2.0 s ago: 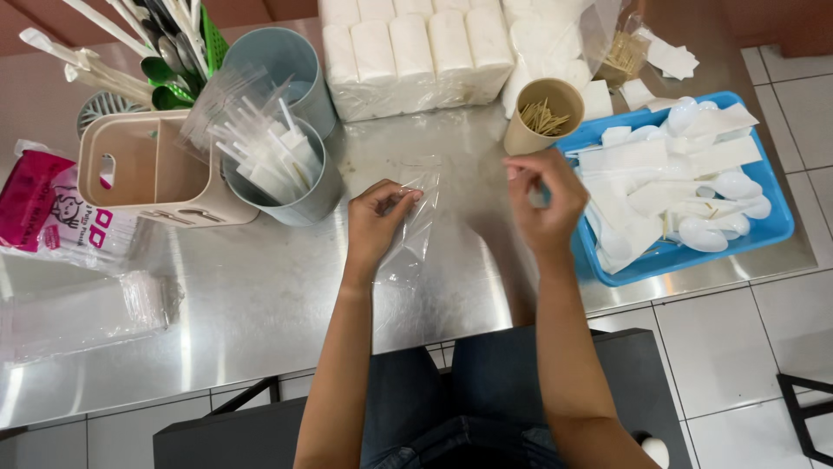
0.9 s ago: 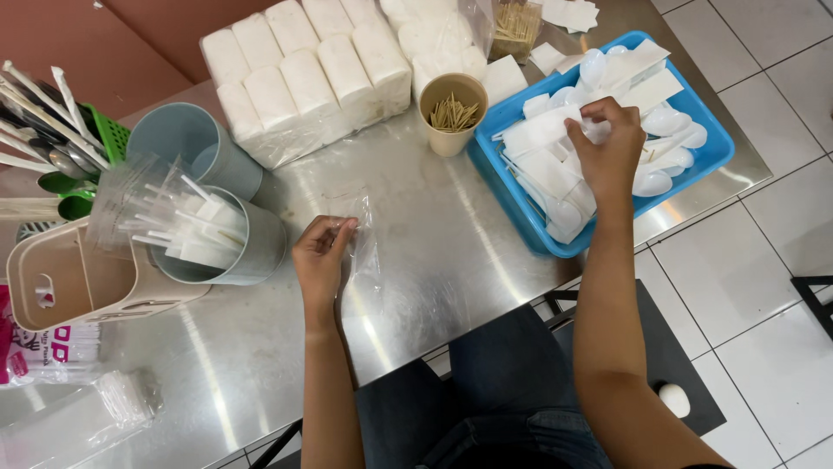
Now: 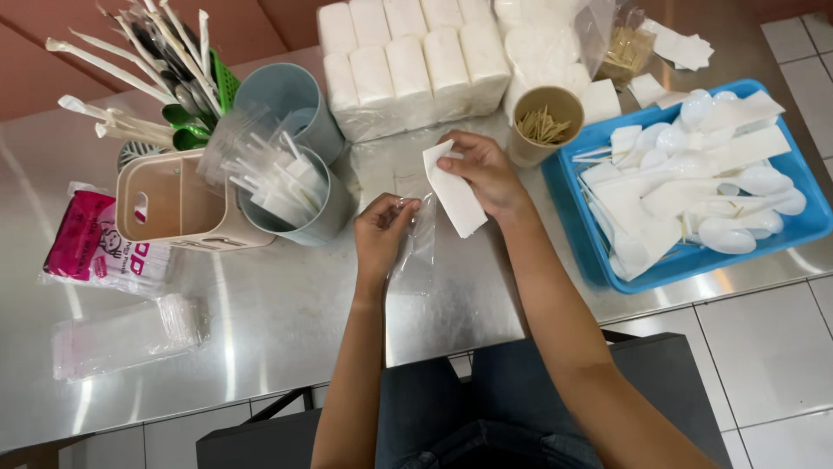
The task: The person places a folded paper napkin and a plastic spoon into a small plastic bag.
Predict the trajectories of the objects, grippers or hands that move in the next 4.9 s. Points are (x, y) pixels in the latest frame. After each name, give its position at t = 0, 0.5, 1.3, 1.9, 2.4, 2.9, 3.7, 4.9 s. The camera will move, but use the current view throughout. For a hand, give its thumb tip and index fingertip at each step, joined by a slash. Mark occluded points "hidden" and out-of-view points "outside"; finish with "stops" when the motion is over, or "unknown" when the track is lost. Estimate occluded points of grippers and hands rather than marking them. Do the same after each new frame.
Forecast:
small clear plastic bag: (415, 245) (411, 224) (410, 236) (411, 243) (418, 258) (416, 260) stops
folded white paper napkin: (454, 189) (439, 170) (427, 161) (445, 173) (461, 158) (463, 173) (465, 172) (455, 178)
left hand: (421, 203)/(413, 207) (415, 189)/(411, 187) (410, 189)/(408, 183) (421, 196)/(417, 192) (427, 211)/(430, 204) (433, 220)/(434, 214) (437, 228)/(435, 212) (437, 235)/(431, 208)
right hand: (438, 162)/(437, 147) (428, 152)/(437, 127) (429, 159)/(427, 133) (445, 191)/(450, 167) (451, 175)/(455, 151) (453, 189)/(456, 171) (453, 188)/(457, 176) (444, 192)/(444, 183)

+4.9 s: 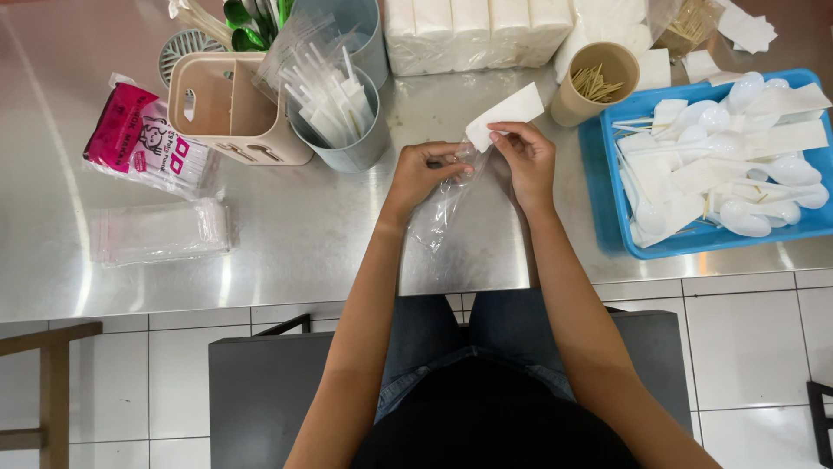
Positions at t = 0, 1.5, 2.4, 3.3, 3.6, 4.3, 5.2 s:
folded white paper napkin: (505, 116) (502, 123) (492, 127) (487, 140) (484, 140) (477, 151) (472, 161)
left hand: (472, 175)/(471, 147) (473, 171)/(472, 145) (473, 165)/(472, 147) (467, 157)/(474, 150) stops
right hand: (488, 132)/(490, 123) (488, 139)/(487, 130) (484, 146)/(481, 135) (471, 155)/(480, 131) (472, 148)/(482, 122) (484, 136)/(484, 118) (467, 152)/(481, 120)

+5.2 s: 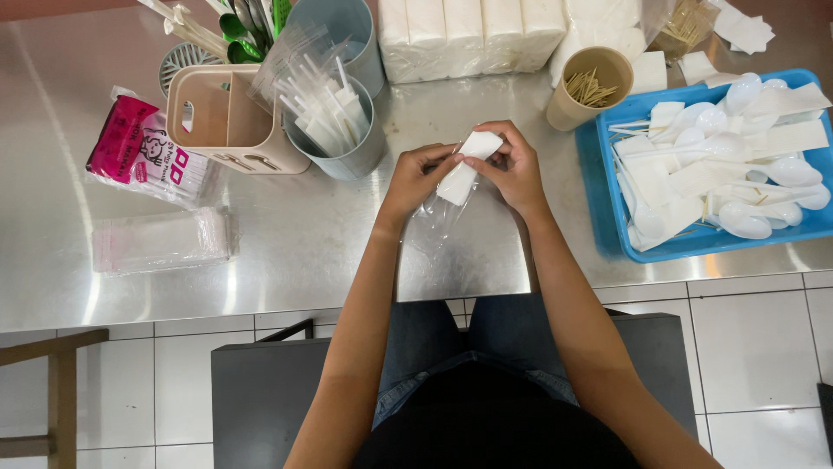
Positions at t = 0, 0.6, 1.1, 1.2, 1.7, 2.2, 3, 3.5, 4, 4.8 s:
small clear plastic bag: (441, 211) (449, 186) (454, 156) (451, 154) (440, 141) (437, 136) stops
folded white paper napkin: (467, 167) (476, 151) (479, 139) (477, 140) (460, 128) (460, 143) (460, 137) (468, 143) (466, 143) (456, 142)
left hand: (464, 158)/(469, 144) (423, 133)/(441, 123) (472, 177)/(460, 145) (483, 179)/(466, 150) (444, 144)/(447, 129) (440, 147)/(450, 151) (444, 145)/(449, 140) (455, 154)/(455, 144) (446, 145)/(450, 133) (449, 149)/(449, 174)
right hand: (461, 158)/(475, 126) (484, 137)/(503, 106) (505, 125)/(518, 98) (509, 127)/(517, 109) (498, 130)/(512, 122) (482, 144)/(515, 121) (487, 139)/(506, 110) (480, 144)/(511, 109) stops

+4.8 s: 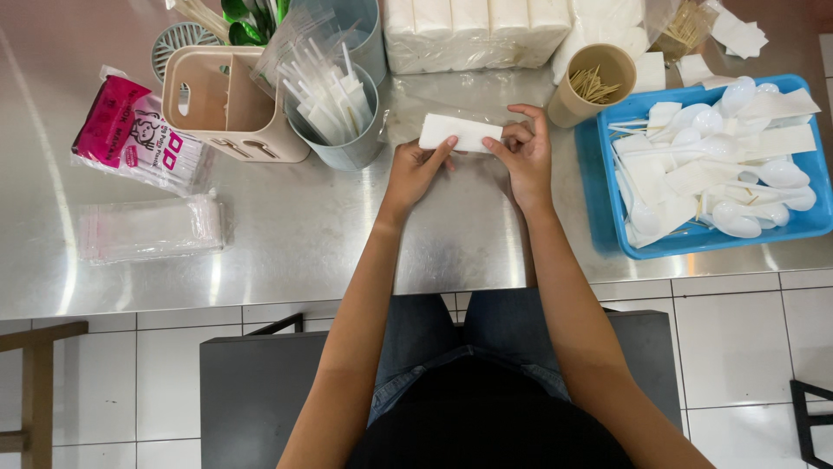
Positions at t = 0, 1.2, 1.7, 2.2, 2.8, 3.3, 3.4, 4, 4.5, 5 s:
left hand: (454, 141)/(453, 167) (453, 140)/(457, 161) (459, 145)/(456, 165) (458, 143)/(454, 170) (455, 143)/(454, 171) (461, 151)/(457, 175) (463, 151)/(457, 173) (466, 151)/(471, 152) stops

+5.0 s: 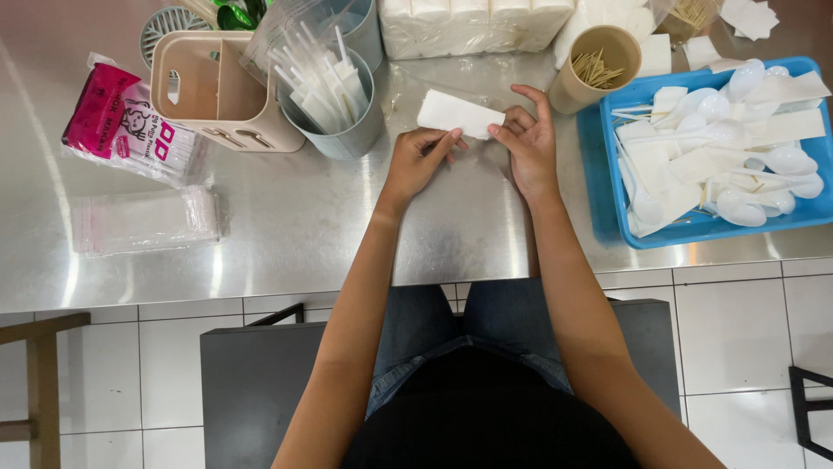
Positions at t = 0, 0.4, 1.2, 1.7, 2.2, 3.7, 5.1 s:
small clear plastic bag: (449, 109) (452, 111) (457, 114) (463, 115) (466, 114) (450, 114) (439, 139)
folded white paper napkin: (461, 115) (463, 120) (451, 117) (455, 117) (457, 117) (436, 111) (427, 123)
left hand: (460, 133)/(467, 138) (467, 139)/(457, 159) (432, 112)/(447, 104) (438, 114)/(452, 107) (403, 101)/(428, 80) (437, 116)/(440, 123) (424, 115)/(434, 125)
right hand: (488, 126)/(518, 86) (484, 130)/(508, 93) (482, 129)/(499, 93) (481, 128)/(510, 97) (484, 125)/(511, 97) (489, 124)/(504, 100) (479, 151)/(481, 155)

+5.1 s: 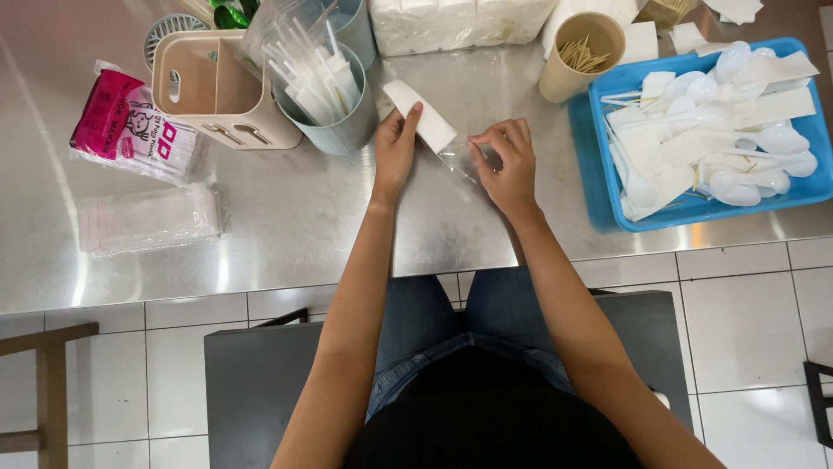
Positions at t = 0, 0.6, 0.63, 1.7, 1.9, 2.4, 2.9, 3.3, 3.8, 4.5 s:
small clear plastic bag: (431, 132) (426, 123) (424, 121) (435, 134) (439, 130) (442, 146) (441, 142) (439, 141) (433, 141) (431, 140)
left hand: (416, 108)/(426, 118) (432, 99)/(443, 92) (427, 100)/(439, 88) (438, 118)/(439, 96) (452, 122)/(448, 102) (418, 109)/(438, 93) (441, 119)/(451, 111) (460, 124)/(452, 113) (438, 112)/(439, 113) (428, 109)/(438, 113)
right hand: (469, 139)/(471, 142) (461, 143)/(453, 134) (461, 144)/(453, 134) (472, 141)/(466, 128) (465, 142)/(462, 139) (471, 142)/(467, 147) (460, 143)/(465, 139) (453, 148)/(467, 130) (462, 149)/(468, 134) (570, 169)/(584, 151)

